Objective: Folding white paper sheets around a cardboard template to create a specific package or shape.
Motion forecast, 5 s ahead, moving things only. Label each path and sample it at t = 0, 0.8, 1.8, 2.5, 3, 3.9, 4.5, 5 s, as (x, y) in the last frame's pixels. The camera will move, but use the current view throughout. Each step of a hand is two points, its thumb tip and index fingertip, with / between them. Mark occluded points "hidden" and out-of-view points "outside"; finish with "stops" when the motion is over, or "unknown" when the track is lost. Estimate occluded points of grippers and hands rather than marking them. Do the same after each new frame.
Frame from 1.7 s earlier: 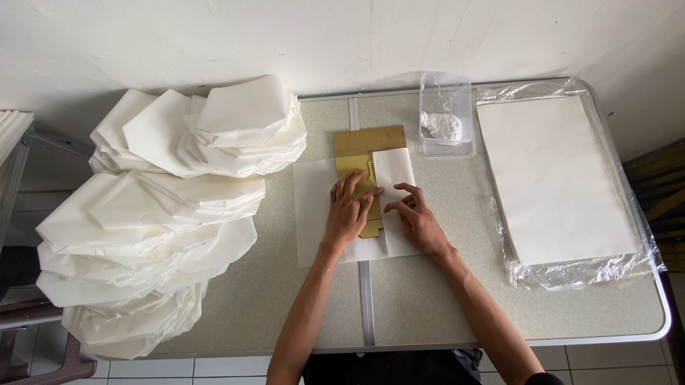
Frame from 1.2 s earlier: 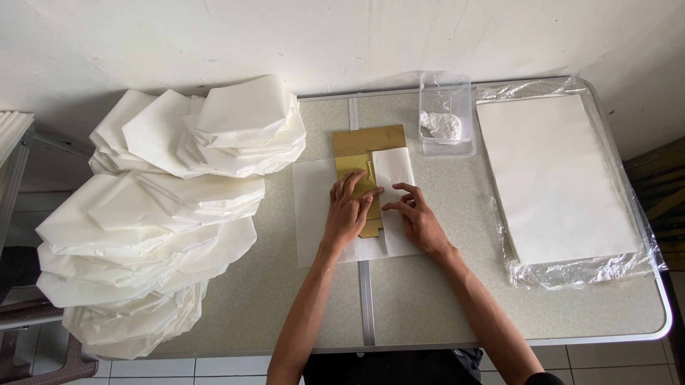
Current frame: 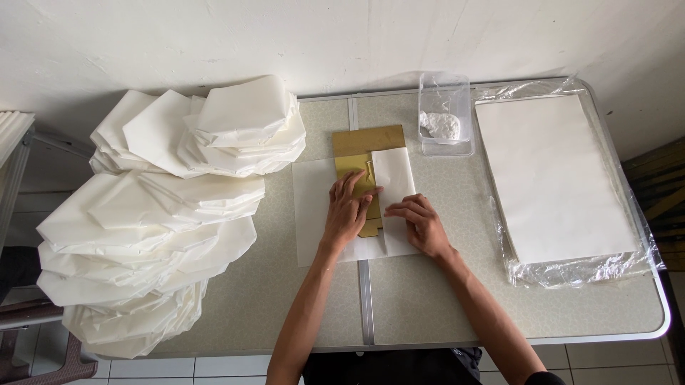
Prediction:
white paper sheet: (393, 199) (392, 200) (390, 208) (389, 220) (389, 218) (394, 212) stops
right hand: (408, 212)/(385, 216) (408, 214)/(386, 225) (416, 204)/(409, 221) (410, 198)/(384, 177) (408, 200)/(382, 189) (429, 170)/(415, 154) (439, 150)/(450, 136) (459, 131)/(441, 128)

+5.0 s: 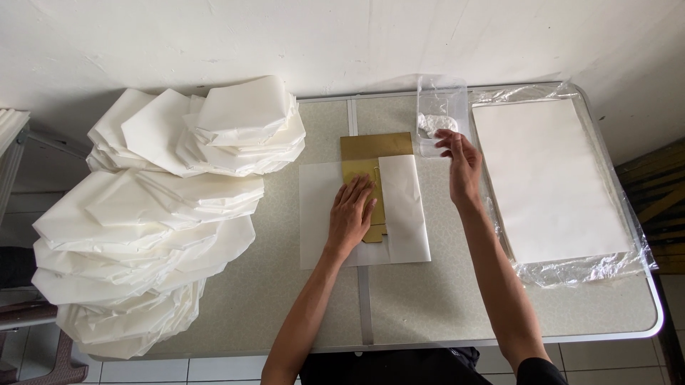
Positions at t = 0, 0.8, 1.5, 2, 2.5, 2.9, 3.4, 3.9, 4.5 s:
left hand: (376, 200)/(374, 185) (376, 199)/(375, 184) (375, 200)/(375, 185) (326, 192)/(290, 175) (329, 199)/(315, 182) (365, 201)/(340, 162) (390, 203)/(378, 180) (384, 206)/(382, 179) (385, 208)/(380, 180)
right hand: (458, 132)/(439, 130) (394, 184)/(385, 175) (397, 185)/(383, 183) (402, 186)/(392, 173) (401, 187)/(388, 171) stops

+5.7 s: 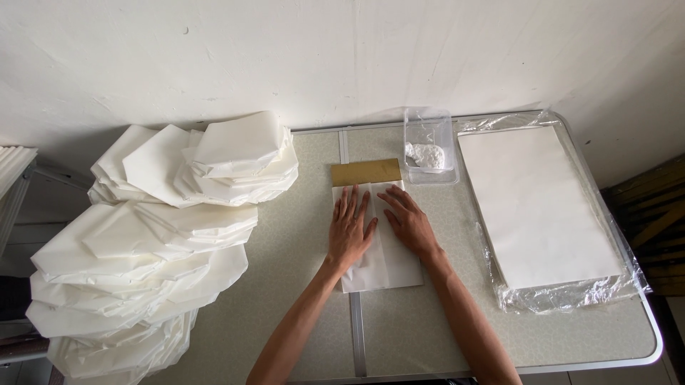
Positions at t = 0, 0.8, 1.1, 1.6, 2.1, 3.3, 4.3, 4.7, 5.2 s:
white paper sheet: (379, 236) (378, 236) (379, 236) (377, 234) (374, 220) (368, 207) (367, 208) (368, 210) (374, 220)
brown and gold cardboard template: (366, 172) (366, 172) (366, 172) (366, 172) (362, 161) (358, 149) (360, 149) (363, 150) (364, 156)
left hand: (376, 220)/(368, 195) (376, 217)/(370, 194) (376, 210)/(373, 188) (376, 247)/(369, 219) (375, 237)/(366, 208) (376, 248)/(367, 208) (363, 183)/(363, 169) (361, 168)/(354, 154) (364, 172)/(353, 161)
right hand: (387, 211)/(378, 194) (386, 211)/(379, 196) (387, 211)/(379, 195) (384, 213)/(379, 194) (384, 206)/(376, 187) (380, 223)/(374, 202) (381, 221)/(374, 202) (382, 224)/(375, 205) (368, 181)/(373, 164)

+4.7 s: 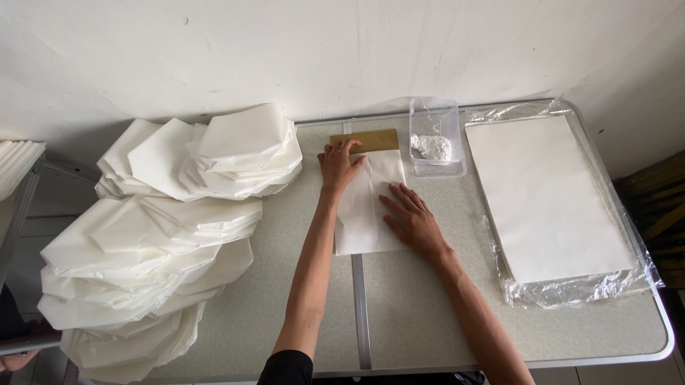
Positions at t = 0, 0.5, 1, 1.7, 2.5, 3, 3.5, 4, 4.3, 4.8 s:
white paper sheet: (371, 202) (378, 213) (379, 214) (373, 210) (372, 202) (372, 210) (373, 210) (371, 208) (370, 209) (372, 203)
left hand: (365, 160)/(357, 146) (368, 164)/(356, 153) (366, 165)/(355, 153) (364, 163)/(355, 152) (357, 226)/(363, 223) (361, 248)/(349, 229) (362, 262)/(353, 230) (371, 256)/(350, 229) (378, 256)/(349, 230) (378, 230)/(367, 216)
right hand: (385, 217)/(378, 197) (372, 173)/(377, 155) (368, 196)/(385, 164) (380, 253)/(387, 207) (388, 221)/(366, 205) (381, 259)/(386, 212) (392, 258)/(386, 212) (402, 252)/(384, 209) (401, 241)/(385, 199) (386, 220)/(386, 194)

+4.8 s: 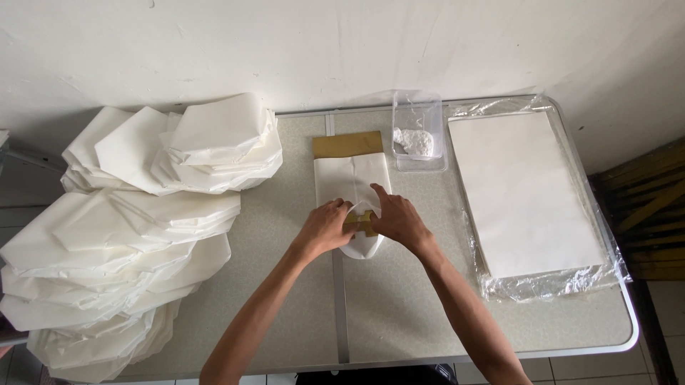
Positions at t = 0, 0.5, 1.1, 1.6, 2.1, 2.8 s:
left hand: (362, 227)/(350, 212) (363, 201)/(364, 205) (327, 213)/(339, 189) (331, 222)/(334, 210) (336, 219)/(334, 202) (323, 243)/(325, 222)
right hand: (370, 217)/(370, 190) (360, 245)/(371, 183) (382, 226)/(377, 194) (382, 216)/(378, 194) (381, 213)/(383, 190) (384, 224)/(382, 196)

